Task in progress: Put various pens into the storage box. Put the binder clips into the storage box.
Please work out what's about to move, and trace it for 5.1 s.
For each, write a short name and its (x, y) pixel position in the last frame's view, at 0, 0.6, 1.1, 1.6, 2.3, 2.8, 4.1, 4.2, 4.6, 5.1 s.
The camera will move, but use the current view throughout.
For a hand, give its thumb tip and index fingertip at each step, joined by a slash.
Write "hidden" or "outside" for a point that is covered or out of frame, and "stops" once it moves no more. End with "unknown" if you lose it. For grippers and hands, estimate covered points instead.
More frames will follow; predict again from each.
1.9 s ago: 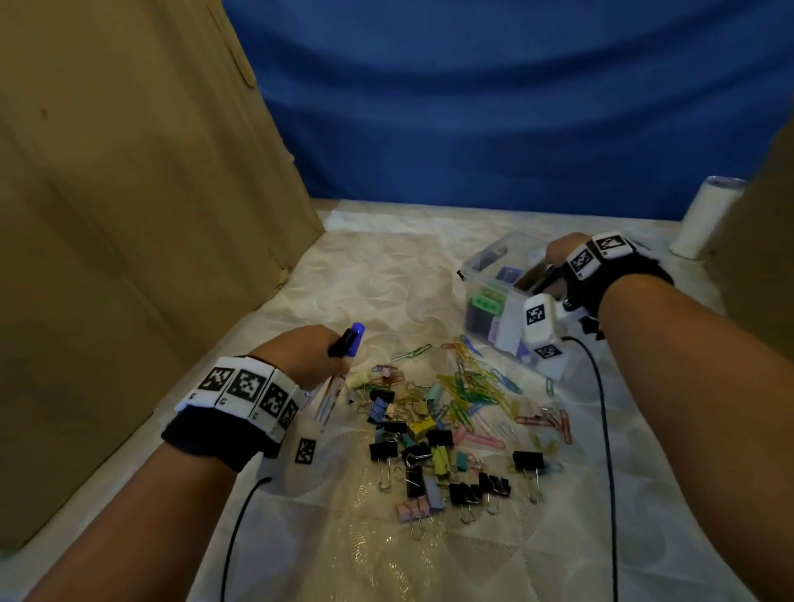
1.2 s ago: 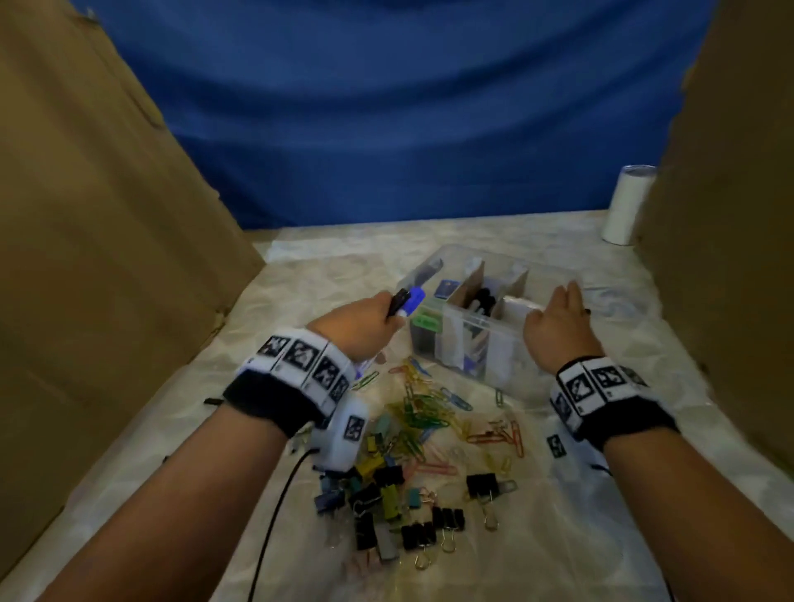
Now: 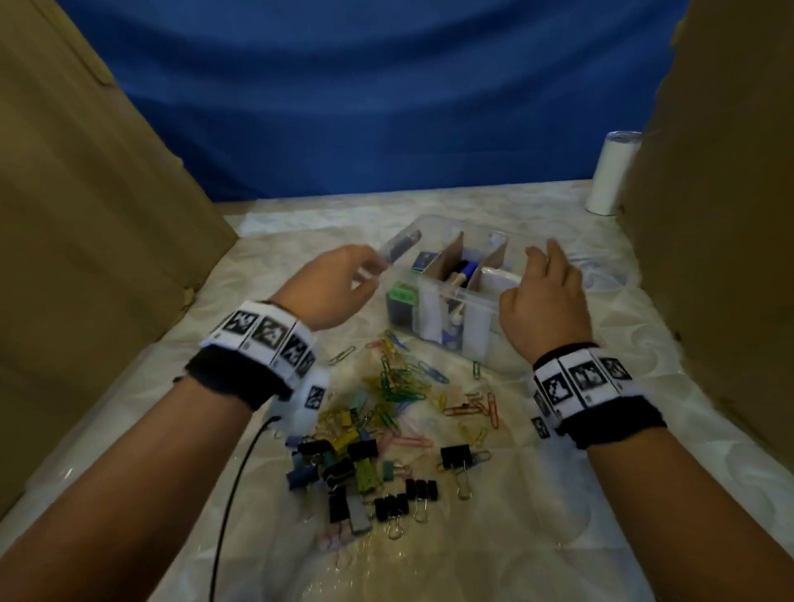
large black binder clip: (457, 458) (453, 452) (450, 411) (437, 474) (462, 385) hidden hidden hidden hidden hidden
left hand: (377, 278)/(385, 269) (355, 410)/(362, 388) (350, 390)/(355, 377) (360, 456)/(386, 446) (376, 444)/(371, 427) (382, 485)/(355, 456) unknown
right hand: (512, 292)/(532, 253) (443, 457)/(451, 446) (433, 420)/(440, 416) (407, 499)/(405, 467) (440, 388)/(437, 382) (522, 240)/(531, 227) (536, 276)/(554, 256) (536, 277)/(554, 258) (469, 314)/(465, 299) (459, 401)/(454, 387)

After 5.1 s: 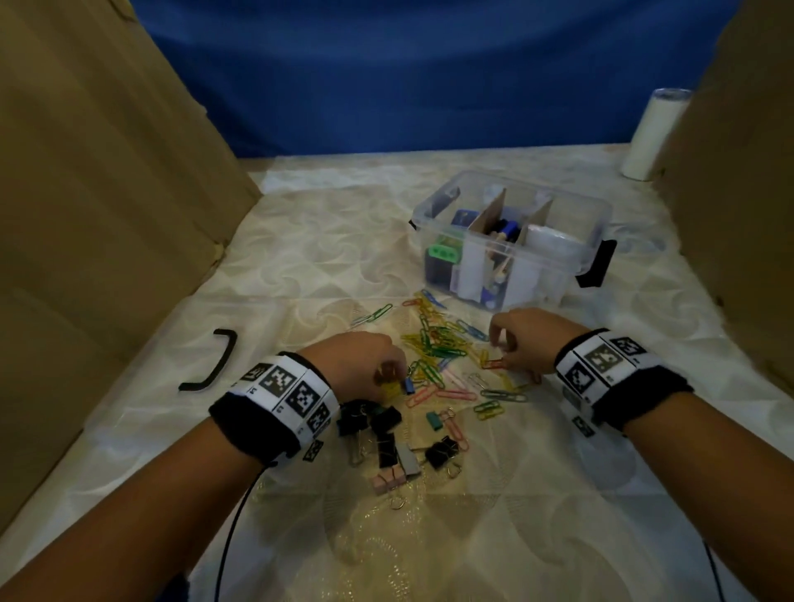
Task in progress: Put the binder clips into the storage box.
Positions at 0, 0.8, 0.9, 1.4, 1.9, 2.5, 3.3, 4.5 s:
black binder clip: (442, 452) (442, 452) (442, 452) hidden hidden (467, 369) (600, 177) hidden
small teal binder clip: (434, 421) (434, 421) (434, 421) (434, 421) (434, 421) (434, 421) (577, 183) hidden
yellow binder clip: (390, 389) (378, 317) hidden hidden hidden hidden hidden hidden
left hand: (388, 398)/(405, 376) (391, 325)/(392, 314) (388, 323)/(393, 323) (394, 368)/(400, 357) (401, 358)/(396, 346) (418, 391)/(406, 369) (415, 354)/(407, 339) (570, 197)/(563, 180)
right hand: (502, 356)/(495, 343) (497, 339)/(485, 346) (471, 367)/(462, 374) (426, 447)/(437, 430) (454, 392)/(473, 399) (444, 381)/(445, 382) (567, 184)/(584, 195) (586, 230)/(598, 213)

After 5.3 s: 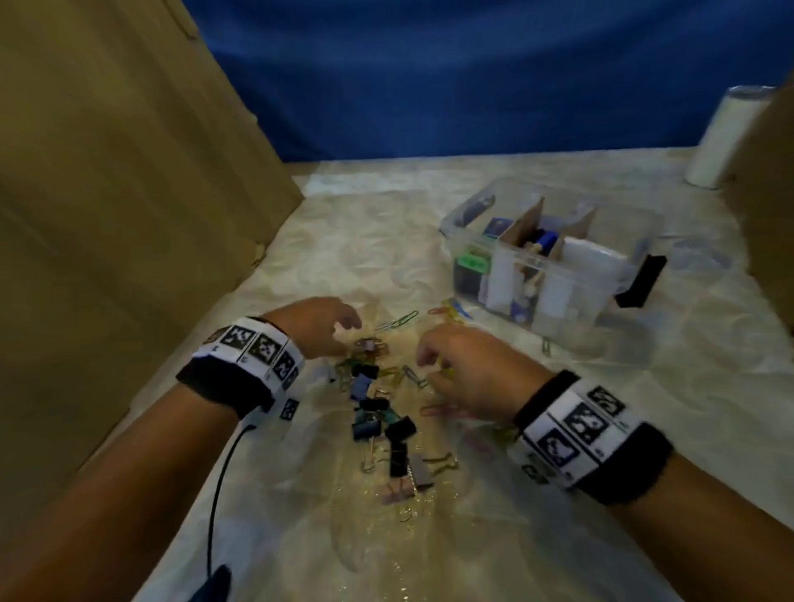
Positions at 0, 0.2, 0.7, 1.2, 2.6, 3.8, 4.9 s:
blue binder clip: (360, 389) (360, 389) (360, 389) (360, 389) (360, 389) (437, 356) hidden
black binder clip: (399, 429) (399, 429) (399, 436) (443, 366) hidden hidden hidden
left hand: (350, 348)/(359, 328) (332, 378)/(354, 346) (327, 384)/(335, 368) (321, 394)/(328, 378) (352, 366)/(337, 368) (433, 336)/(424, 346) unknown
right hand: (426, 372)/(418, 363) (399, 408)/(393, 399) (394, 441)/(398, 419) (426, 369)/(420, 349) (366, 408)/(403, 392) (602, 206)/(622, 227) (646, 241)/(652, 232)

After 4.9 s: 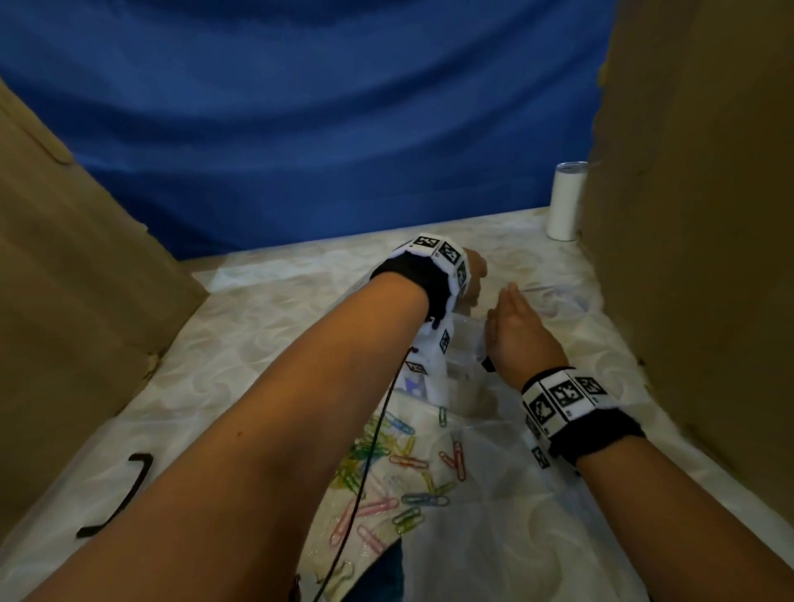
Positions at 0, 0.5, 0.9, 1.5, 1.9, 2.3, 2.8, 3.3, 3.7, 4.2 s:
gray binder clip: (312, 599) (312, 599) (312, 599) (312, 599) (312, 599) (312, 599) (309, 596) (316, 514) hidden hidden
black binder clip: (259, 565) (259, 565) (259, 565) (259, 565) (259, 565) (259, 565) (259, 565) (259, 565) (250, 547) (196, 500)
black binder clip: (268, 482) (268, 482) (265, 480) (241, 452) (206, 453) (240, 463) (235, 469) (229, 513) (217, 505) (201, 495)
right hand: (498, 309)/(507, 296) (422, 348)/(419, 314) (304, 493)/(304, 469) (320, 448)/(307, 442) (265, 514)/(266, 496) (307, 422)/(286, 448) outside/(292, 563) (302, 502)/(300, 509) (302, 531)/(288, 533) outside/(252, 592)

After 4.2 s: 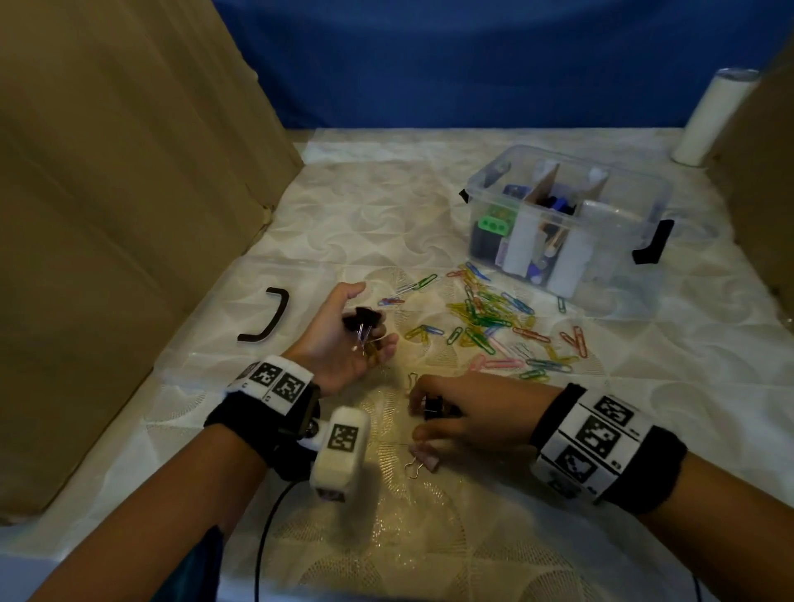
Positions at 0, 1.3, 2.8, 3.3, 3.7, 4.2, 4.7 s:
pink binder clip: (424, 456) (602, 223) hidden hidden hidden hidden hidden
black binder clip: (435, 407) (625, 202) hidden hidden hidden hidden hidden
black binder clip: (362, 321) (422, 324) hidden hidden hidden hidden hidden
left hand: (369, 289)/(385, 317) (442, 342)/(442, 333) (658, 173)/(635, 166) unknown
right hand: (410, 436)/(407, 401) (612, 212)/(595, 207) (661, 204)/(668, 192) (660, 202)/(667, 196) (666, 199)/(668, 194) (673, 218)/(699, 171) (525, 336)/(545, 331)

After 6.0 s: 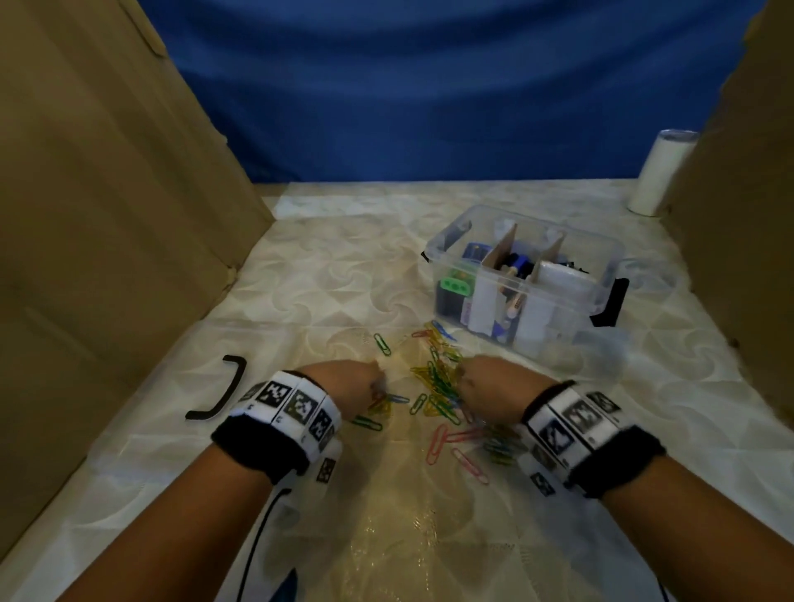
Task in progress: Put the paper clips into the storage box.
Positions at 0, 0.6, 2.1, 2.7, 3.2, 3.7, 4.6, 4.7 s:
pile of colorful paper clips: (440, 387) (436, 402) (424, 417) (434, 425) stops
small bunch of paper clips: hidden hidden hidden (391, 392) (384, 383) (514, 272) hidden hidden
left hand: (371, 386)/(374, 375) (380, 380)/(384, 366) (404, 425)/(413, 394) (393, 391)/(399, 385) (384, 388)/(393, 385) (511, 278)/(519, 274) (538, 263)/(560, 254) (494, 290)/(502, 282)
right hand: (460, 382)/(464, 388) (438, 368)/(426, 362) (431, 431)/(445, 401) (504, 357)/(507, 358) (535, 275)/(543, 283) (602, 282)/(601, 285) (604, 286)/(612, 273) (596, 294)/(625, 261)

